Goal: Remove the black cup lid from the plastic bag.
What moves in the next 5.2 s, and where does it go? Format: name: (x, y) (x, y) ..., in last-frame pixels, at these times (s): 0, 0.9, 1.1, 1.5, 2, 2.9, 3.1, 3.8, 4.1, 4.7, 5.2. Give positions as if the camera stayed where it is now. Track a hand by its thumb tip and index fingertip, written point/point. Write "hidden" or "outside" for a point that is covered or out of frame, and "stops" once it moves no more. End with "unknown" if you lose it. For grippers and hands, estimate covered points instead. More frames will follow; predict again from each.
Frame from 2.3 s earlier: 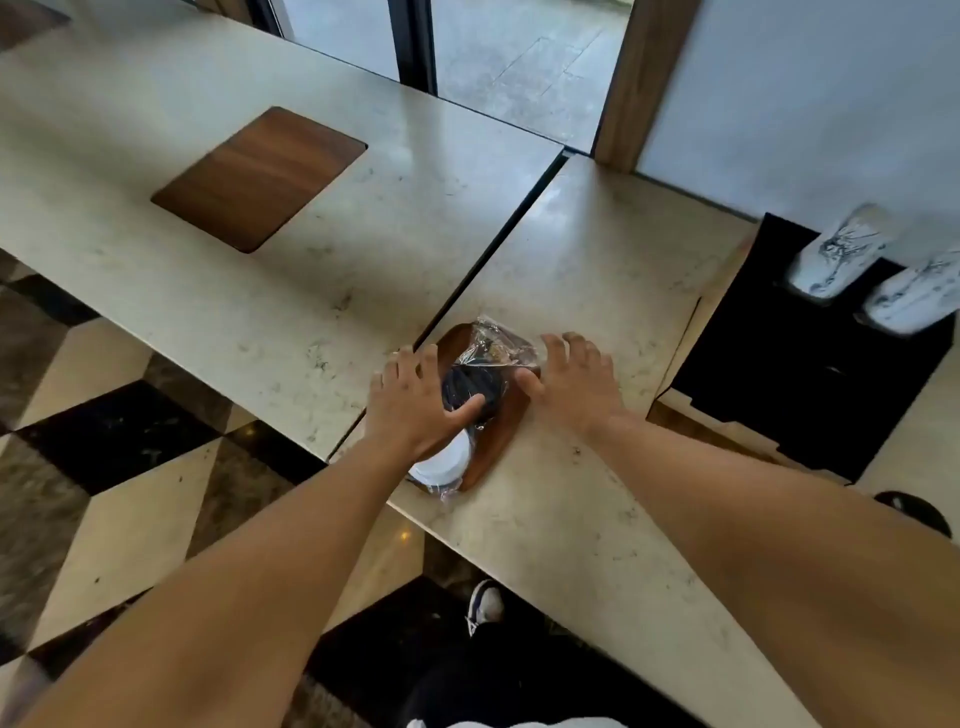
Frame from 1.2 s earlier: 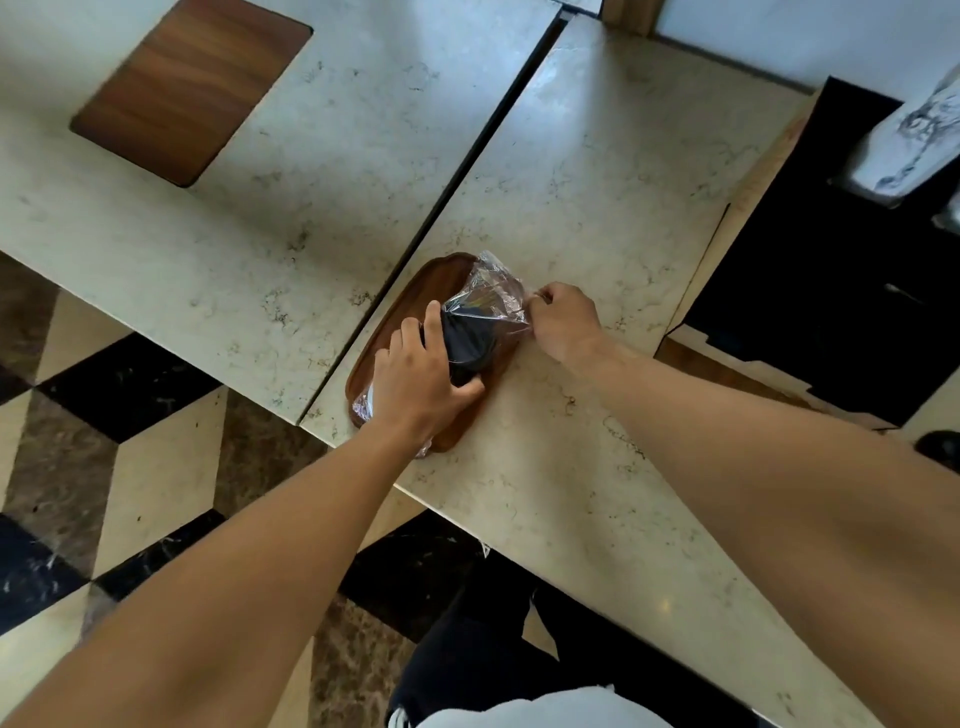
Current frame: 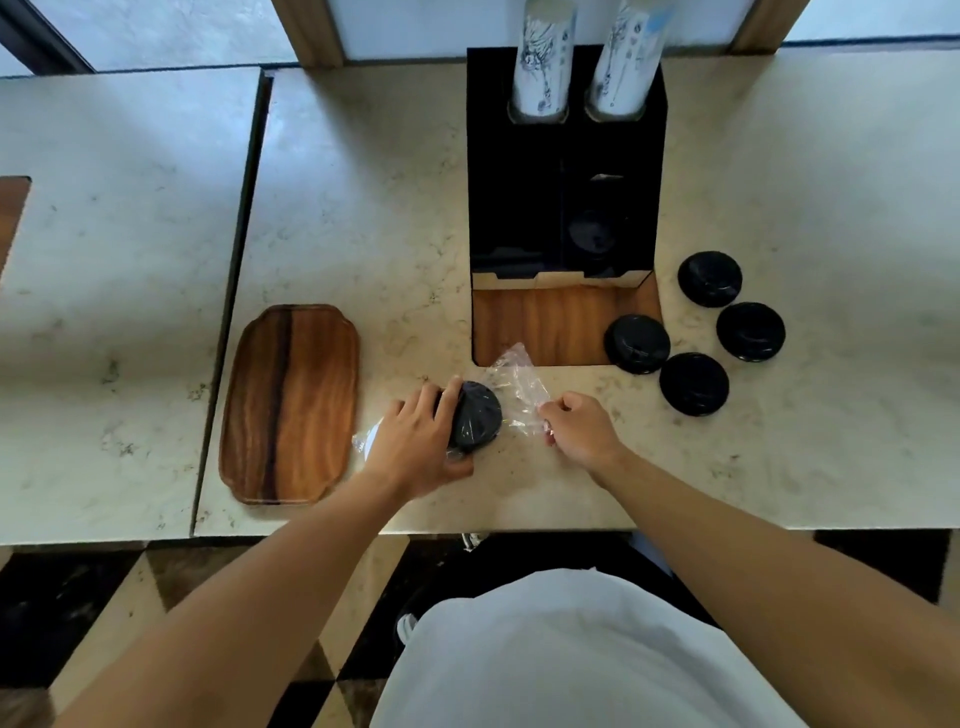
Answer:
clear plastic bag: (474, 411) (456, 415) (458, 416) (457, 414) (465, 413) (493, 403) (491, 404) (479, 409) (473, 414) stops
black cup lid: (468, 416) (494, 416) (496, 416) (494, 415) (496, 417) (492, 411) (493, 411) (474, 414) stops
white cup lid: (372, 441) (394, 443) (396, 445) (395, 444) (396, 445) (396, 444) (395, 446) (386, 444) (379, 447) stops
left hand: (469, 461)/(449, 380) (526, 428)/(488, 369) (520, 426)/(482, 376) (521, 431)/(479, 375) (515, 435)/(482, 377) (517, 435)/(490, 369) (517, 434)/(490, 364) (499, 445)/(461, 375) (493, 455)/(444, 378) (487, 455)/(447, 391) (490, 451)/(443, 390)
right hand: (545, 408)/(546, 425) (515, 387)/(529, 391) (515, 386)/(528, 394) (521, 388)/(529, 405) (540, 378)/(551, 391) (556, 341)/(547, 343) (520, 354)/(507, 364) (548, 379)/(535, 390) (547, 386)/(522, 384) (500, 401)/(502, 399) (489, 406)/(497, 406)

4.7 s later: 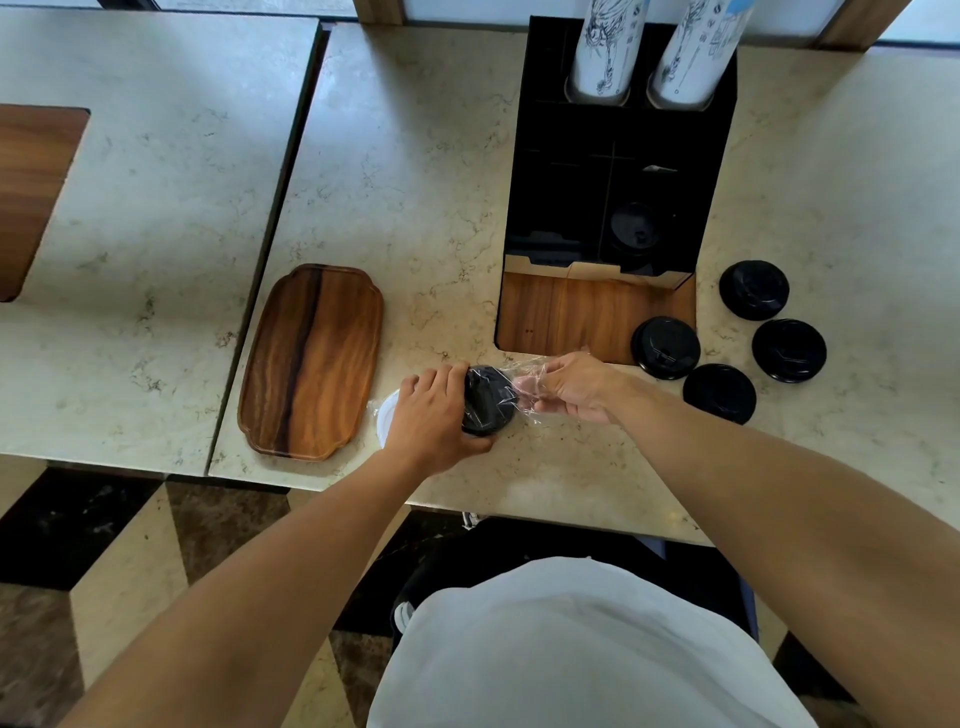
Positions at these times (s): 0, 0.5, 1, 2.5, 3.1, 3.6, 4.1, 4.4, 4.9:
clear plastic bag: (483, 399) (482, 398) (484, 398) (506, 395) (516, 410) (516, 410) (516, 410) (497, 403) (508, 376)
black cup lid: (483, 399) (483, 398) (484, 398) (602, 332) (562, 334) (541, 360) (548, 352) (569, 317) (620, 248)
left hand: (495, 439)/(464, 370) (499, 436)/(460, 369) (499, 435)/(459, 365) (510, 421)/(456, 355) (541, 353)/(519, 341) (524, 365)/(513, 353) (500, 377)/(483, 356) (491, 424)/(458, 381) (472, 409)/(455, 360)
right hand: (515, 388)/(519, 386) (504, 391)/(512, 392) (507, 396)/(516, 391) (628, 335)/(621, 343) (570, 357)/(573, 357) (551, 371)/(551, 398) (564, 353)/(566, 369) (585, 328)/(577, 340) (640, 263)/(628, 269)

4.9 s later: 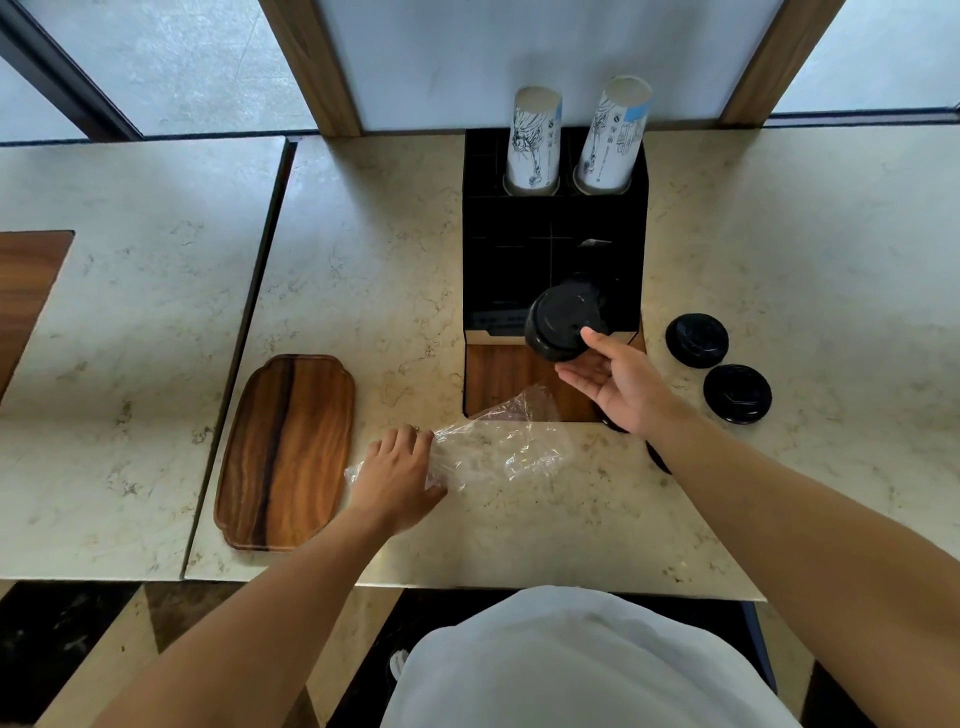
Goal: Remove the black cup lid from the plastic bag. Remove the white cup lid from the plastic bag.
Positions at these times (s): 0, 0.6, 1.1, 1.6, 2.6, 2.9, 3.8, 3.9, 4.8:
clear plastic bag: (471, 450) (476, 413) (475, 405) (475, 404) (474, 410) (473, 415) (447, 429) (448, 433) (461, 421)
black cup lid: (564, 320) (590, 268) (583, 278) stops
left hand: (447, 481)/(427, 433) (448, 459)/(424, 415) (449, 454)/(425, 415) (449, 453)/(424, 419) (453, 457)/(428, 414) (455, 462)/(430, 418) (432, 505)/(389, 442) (433, 506)/(392, 442) (441, 516)/(400, 434)
right hand: (584, 331)/(576, 336) (600, 284)/(608, 296) (599, 293)/(606, 294) (600, 289)/(605, 293) (588, 326)/(580, 335) (558, 395)/(541, 395) (497, 439)/(463, 437) (485, 445)/(452, 442) (476, 431)/(465, 440)

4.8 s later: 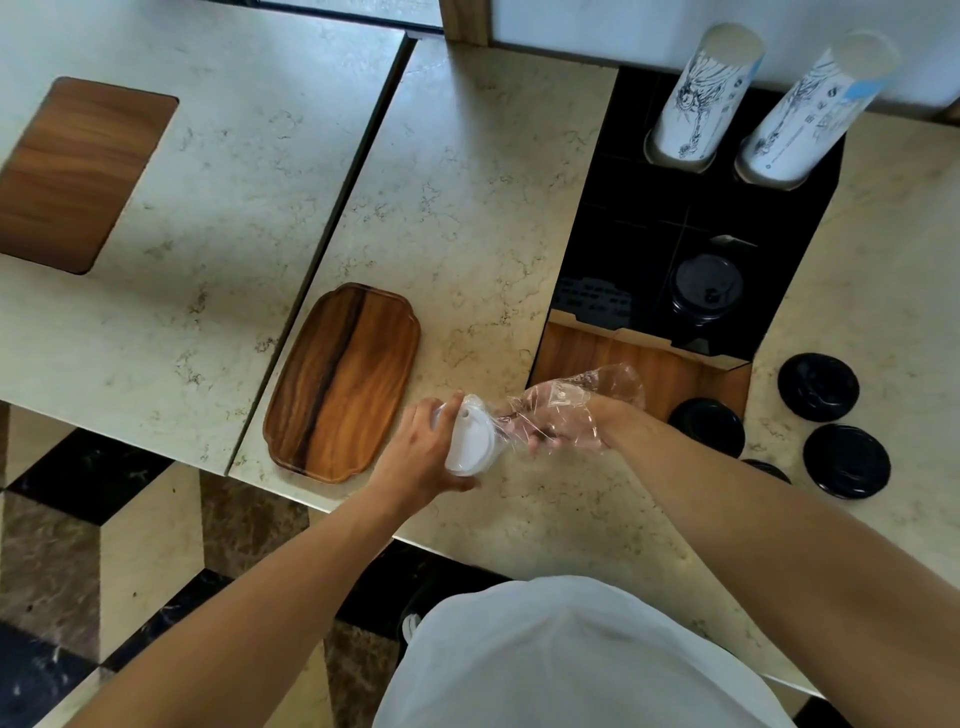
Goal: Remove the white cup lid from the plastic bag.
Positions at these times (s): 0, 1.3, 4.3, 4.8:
clear plastic bag: (528, 419) (536, 421) (532, 445) (517, 459)
white cup lid: (471, 437) (483, 434) (499, 443) (524, 460)
left hand: (477, 494)/(455, 400) (443, 436)/(443, 445) (431, 402)/(424, 444) (430, 415)/(421, 451)
right hand: (535, 421)/(520, 424) (554, 405)/(541, 417) (519, 458)/(519, 448) (561, 475)/(562, 460)

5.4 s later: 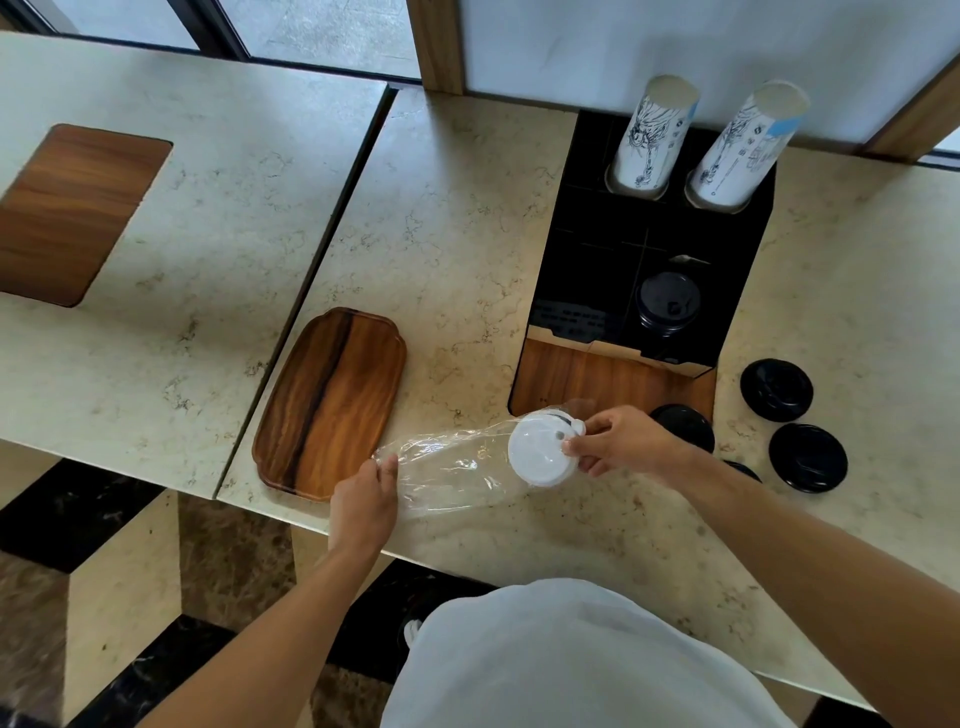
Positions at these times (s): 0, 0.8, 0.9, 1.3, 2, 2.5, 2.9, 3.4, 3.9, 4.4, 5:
clear plastic bag: (477, 464) (480, 465) (482, 464) (473, 465) (429, 413) (423, 393) stops
white cup lid: (545, 449) (538, 453) (535, 452) (543, 418) (555, 383) (544, 383) (552, 353) (582, 290) (580, 290) (576, 297) (575, 296)
left hand: (391, 453)/(388, 494) (463, 480)/(467, 466) (469, 484)/(484, 466) (457, 484)/(467, 456) (429, 438)/(417, 418) (514, 371)/(493, 379) (537, 360)/(525, 340) (565, 287)/(554, 281) (559, 304)/(563, 301) (563, 309)/(558, 300) (569, 309)/(558, 303)
right hand: (559, 448)/(567, 444) (549, 443)/(557, 438) (545, 441)/(553, 434) (552, 411)/(566, 406) (568, 391)/(578, 391) (560, 395)/(562, 399) (568, 365)/(572, 374) (599, 302)/(627, 299) (587, 303)/(605, 305) (573, 323)/(585, 307) (579, 331)/(585, 307)

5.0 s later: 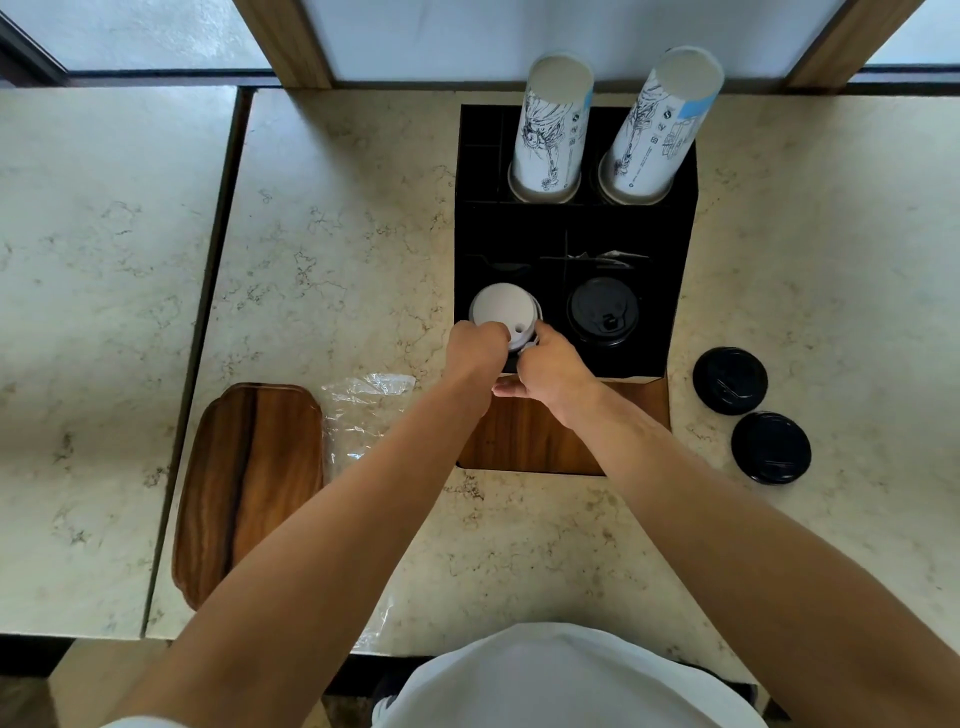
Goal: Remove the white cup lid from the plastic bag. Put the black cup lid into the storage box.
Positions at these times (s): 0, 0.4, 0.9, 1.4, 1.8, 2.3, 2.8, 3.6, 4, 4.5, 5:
black cup lid: (645, 450) (645, 450) (645, 450) (645, 450) (645, 450) (639, 455) (616, 489) (601, 490) (612, 501) (629, 506) (635, 500)
black cup lid: (708, 501) (708, 501) (708, 501) (708, 501) (708, 501) (708, 501) (708, 501) (695, 503) (666, 504) (643, 504) (638, 496)
left hand: (497, 339)/(486, 330) (488, 343)/(492, 344) (478, 393)/(485, 379) (540, 454)/(548, 454) (572, 467)/(584, 470) (570, 478)/(580, 477) (608, 496)/(612, 475) (584, 487)/(588, 478) (597, 497)/(617, 487) (618, 481)/(626, 488) (638, 509)/(625, 486)
right hand: (512, 364)/(515, 330) (520, 369)/(528, 335) (562, 427)/(568, 399) (642, 509)/(659, 480) (658, 489)/(683, 448) (633, 491)/(646, 432) (622, 539)/(643, 453) (676, 534)/(714, 462) (651, 548)/(672, 463) (631, 547)/(654, 462) (679, 513)/(692, 450)

